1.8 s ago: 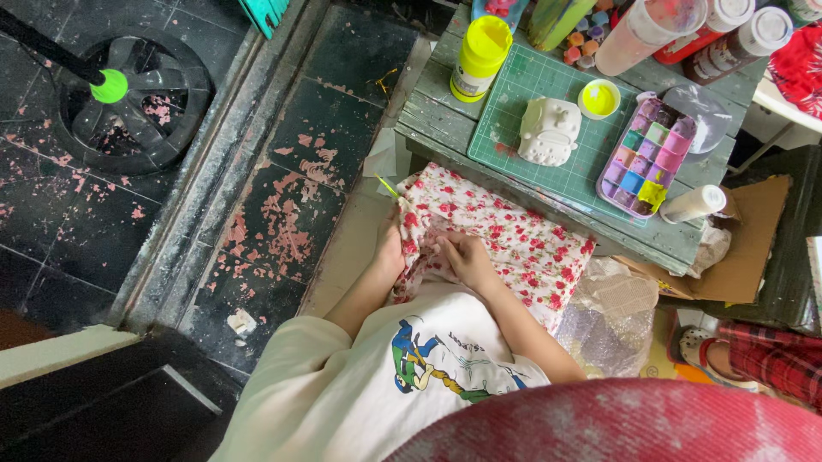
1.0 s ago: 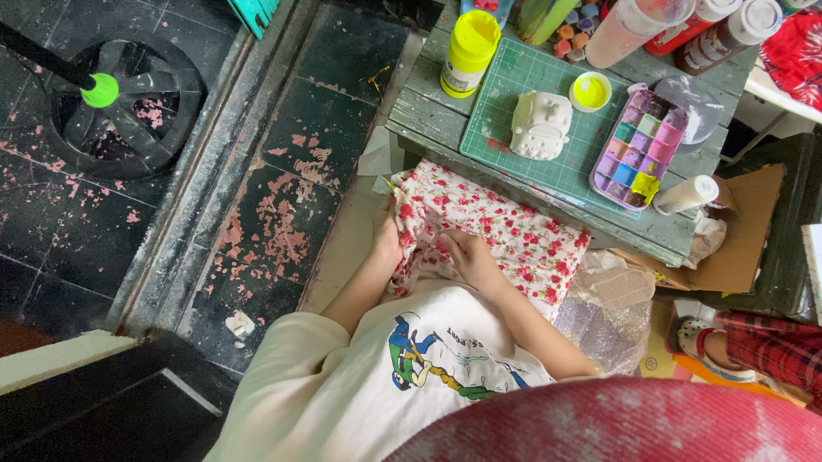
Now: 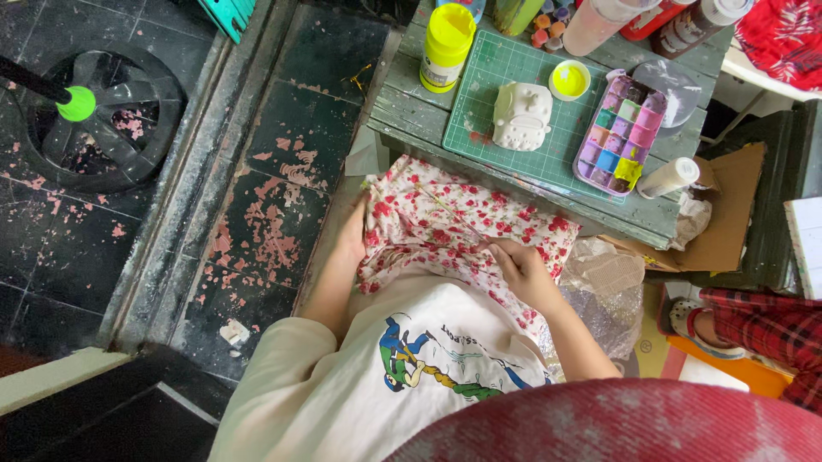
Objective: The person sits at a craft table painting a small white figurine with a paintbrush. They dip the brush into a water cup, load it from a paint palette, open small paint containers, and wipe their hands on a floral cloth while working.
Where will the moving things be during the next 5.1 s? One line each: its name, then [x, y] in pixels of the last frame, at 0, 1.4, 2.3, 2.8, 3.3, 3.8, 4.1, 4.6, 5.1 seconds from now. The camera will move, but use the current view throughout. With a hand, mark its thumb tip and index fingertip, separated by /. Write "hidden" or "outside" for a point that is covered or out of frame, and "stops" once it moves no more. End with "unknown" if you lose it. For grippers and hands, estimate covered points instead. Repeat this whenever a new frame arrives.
thin green paintbrush: [452, 212] [556, 186] [632, 178] [761, 220] [819, 207] [768, 210] [726, 192] [670, 165] [596, 170]
red and white floral cloth: [465, 235] [522, 288] stops
white plaster figurine: [521, 115] [521, 115] [554, 142] [561, 136] [584, 167] stops
small white paint bottle: [664, 180] [664, 180] [664, 180] [664, 180] [690, 219] [605, 234] [582, 228] [571, 250] [566, 244]
white bottle cap: [686, 171] [686, 171] [686, 171] [686, 171] [713, 216] [629, 229] [609, 222] [599, 245] hidden
left hand: [370, 187]/[377, 183] [559, 156]/[558, 155] [576, 163]/[558, 104] [578, 163]/[556, 101] [590, 191]/[577, 137] [635, 248]/[650, 211] [612, 240]/[611, 173] [588, 277]/[609, 237] [602, 271]/[605, 196]
right hand: [492, 250]/[482, 248] [572, 235]/[566, 222] [625, 225]/[612, 216] [701, 236]/[685, 239] [707, 210]/[739, 224] [637, 235]/[679, 233] [619, 229]/[655, 235] [607, 231]/[639, 232] [602, 225]/[622, 231]

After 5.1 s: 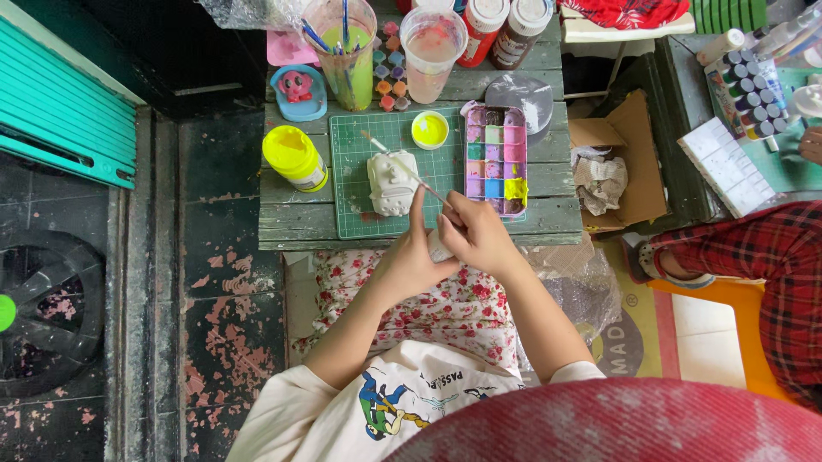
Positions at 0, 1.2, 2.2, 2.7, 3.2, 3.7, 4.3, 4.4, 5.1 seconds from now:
thin green paintbrush: [411, 173] [598, 149] [537, 225] [529, 247] [500, 236] [512, 229] [583, 228] [584, 229] [558, 205]
small white paint bottle: [442, 243] [434, 211] [439, 206] [448, 209] stops
white bottle cap: hidden [544, 192] [524, 192] stops
left hand: [462, 266]/[435, 192] [455, 218]/[441, 189] [454, 213]/[445, 187] [456, 221]/[453, 191] stops
right hand: [441, 223]/[462, 221] [556, 180]/[555, 182] [561, 252]/[566, 242] [554, 257]/[558, 254] [511, 239]/[515, 237] [539, 234]/[538, 234] [617, 244]/[614, 241] [615, 243]/[612, 240] [588, 213]/[594, 212]

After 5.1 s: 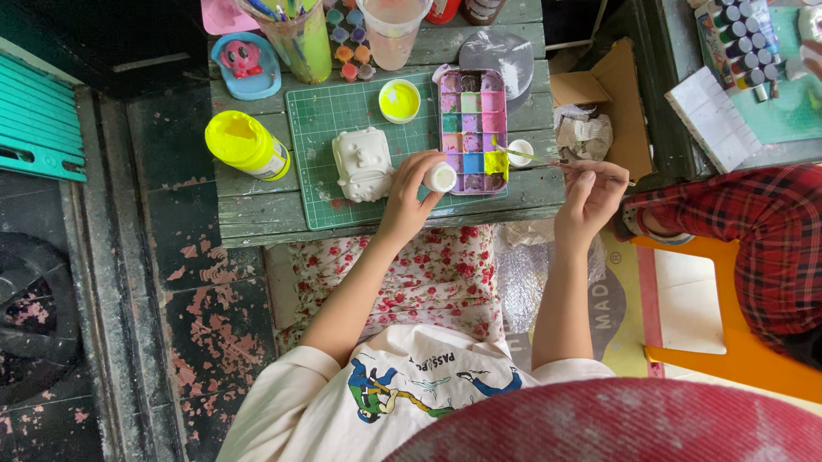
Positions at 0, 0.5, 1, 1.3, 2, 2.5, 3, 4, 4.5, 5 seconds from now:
thin green paintbrush: [555, 163] [535, 160] [537, 154] [550, 151] [481, 197] [519, 184] [550, 160] [534, 147] [530, 143] [528, 133]
right hand: [587, 171]/[593, 169] [557, 173]/[559, 164] [558, 167]/[558, 161] [573, 155]/[573, 153] [494, 203]/[503, 201] [551, 183]/[549, 187] [581, 167]/[584, 166] [549, 155]/[547, 152] [542, 148]/[543, 148] [539, 138]/[541, 140]

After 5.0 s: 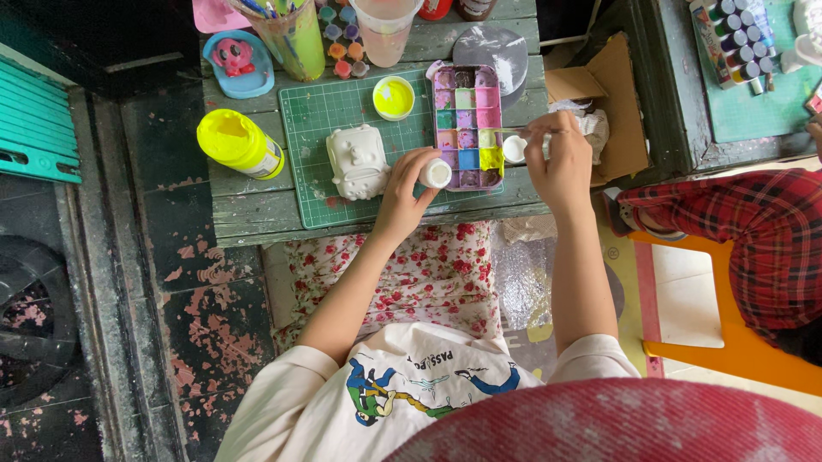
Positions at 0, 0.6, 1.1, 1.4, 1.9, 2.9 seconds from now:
thin green paintbrush: [527, 128] [531, 132] [526, 128] [527, 131] [535, 130] [531, 155]
right hand: [539, 133]/[541, 135] [537, 128]/[540, 130] [534, 128]/[542, 139] [535, 124]/[540, 129] [544, 127]/[548, 130] [536, 150]/[536, 153]

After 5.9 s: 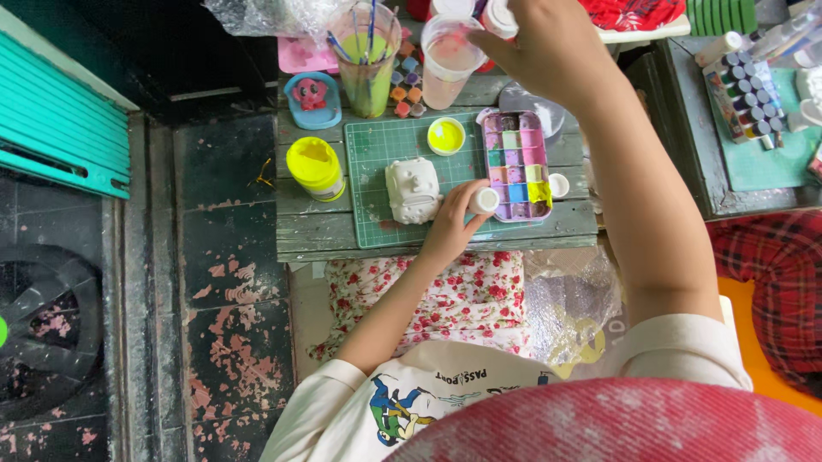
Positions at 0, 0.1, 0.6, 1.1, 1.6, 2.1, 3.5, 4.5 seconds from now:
small white paint bottle: [482, 201] [483, 202] [489, 201] [485, 211] [459, 240] [433, 257] [464, 240] [454, 258]
white bottle cap: [557, 185] [557, 185] [557, 187] [598, 201] [485, 233] [458, 250] [479, 231] [474, 250]
left hand: [491, 214]/[485, 182] [492, 215]/[483, 181] [496, 212]/[487, 183] [497, 227]/[484, 194] [459, 244]/[458, 222] [417, 226]/[445, 241] [455, 234]/[449, 217] [447, 236]/[458, 241]
right hand: [479, 42]/outside [563, 87]/[583, 44] [558, 203]/[568, 176] [591, 214]/[610, 188] [494, 256]/[489, 217] [476, 268]/[457, 245] [484, 255]/[477, 218] [492, 285]/[477, 230]

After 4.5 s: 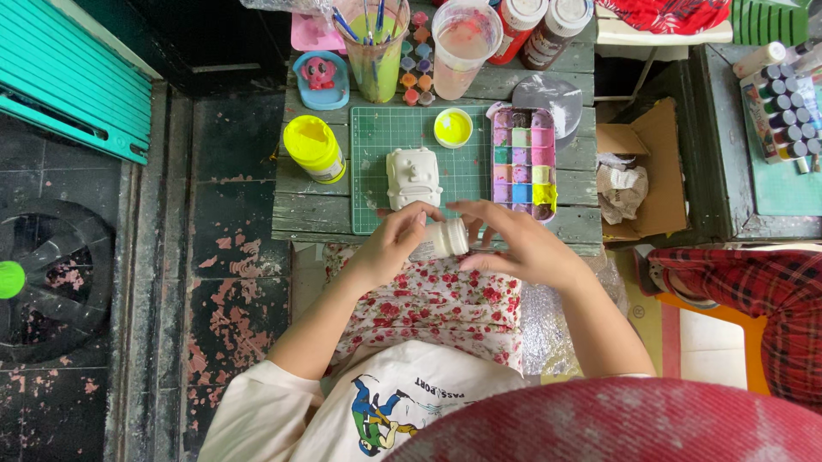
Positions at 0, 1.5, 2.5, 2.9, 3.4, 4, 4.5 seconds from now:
small white paint bottle: [433, 241] [454, 257] [556, 196] [585, 172] [577, 171] stops
white bottle cap: [457, 236] hidden [588, 198] [599, 169] [593, 167] [584, 164] [584, 164]
left hand: [429, 218]/[441, 224] [472, 279]/[465, 253] [469, 252]/[460, 201] [418, 212]/[379, 166] [417, 191]/[410, 169] [398, 172]/[387, 145] [402, 184]/[387, 156]
right hand: [466, 272]/[458, 214] [461, 229]/[468, 234] [569, 201]/[591, 183] [585, 172]/[606, 153] [553, 177]/[573, 148] [442, 170]/[445, 146] [453, 203]/[444, 174]

